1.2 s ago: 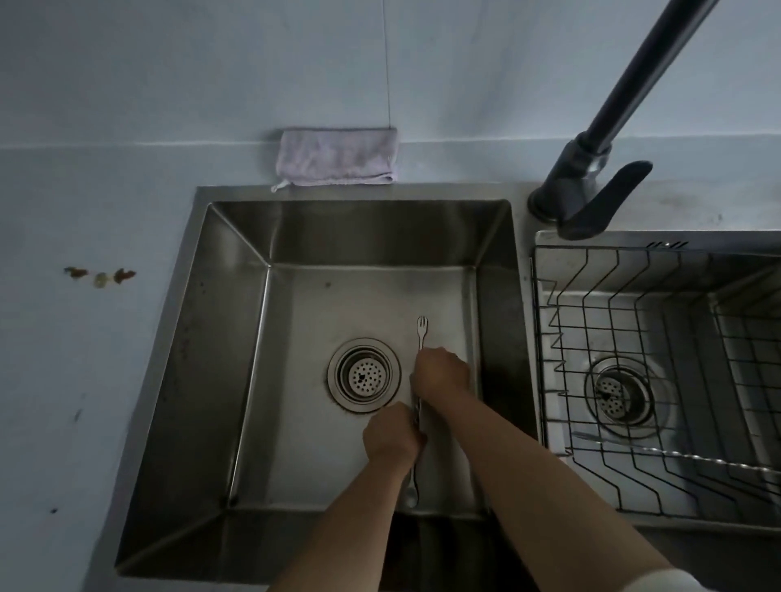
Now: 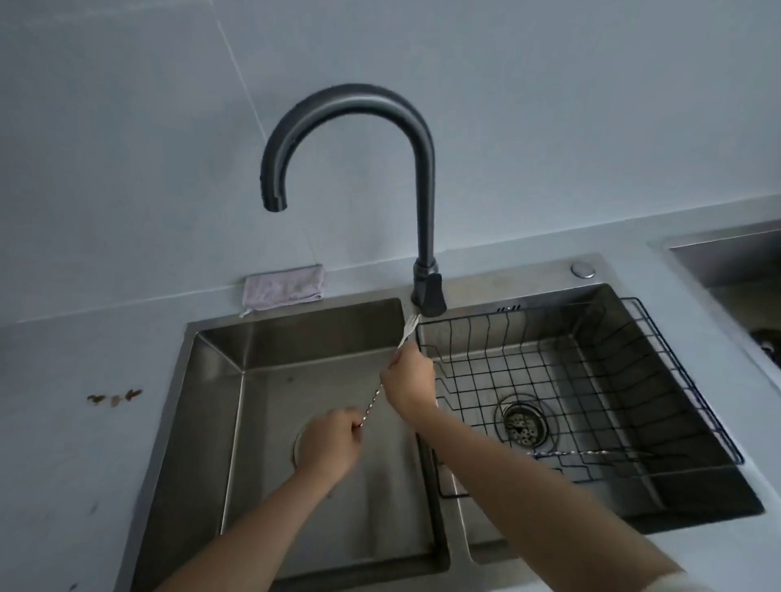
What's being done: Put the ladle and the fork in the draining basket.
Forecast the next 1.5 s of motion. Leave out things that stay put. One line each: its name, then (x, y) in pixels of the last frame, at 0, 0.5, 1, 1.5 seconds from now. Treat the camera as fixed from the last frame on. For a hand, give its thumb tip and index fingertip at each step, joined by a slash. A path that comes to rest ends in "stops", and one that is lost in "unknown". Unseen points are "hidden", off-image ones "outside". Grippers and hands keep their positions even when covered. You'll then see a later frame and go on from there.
long twisted-handle metal fork: (371, 403) (530, 378) (542, 408) (536, 398)
left hand: (354, 423)/(360, 426) (487, 381)/(492, 387) (499, 400)/(502, 404) (501, 396)/(504, 398)
right hand: (396, 370)/(395, 364) (574, 373)/(561, 370) (583, 400)/(567, 396) (580, 398)/(565, 391)

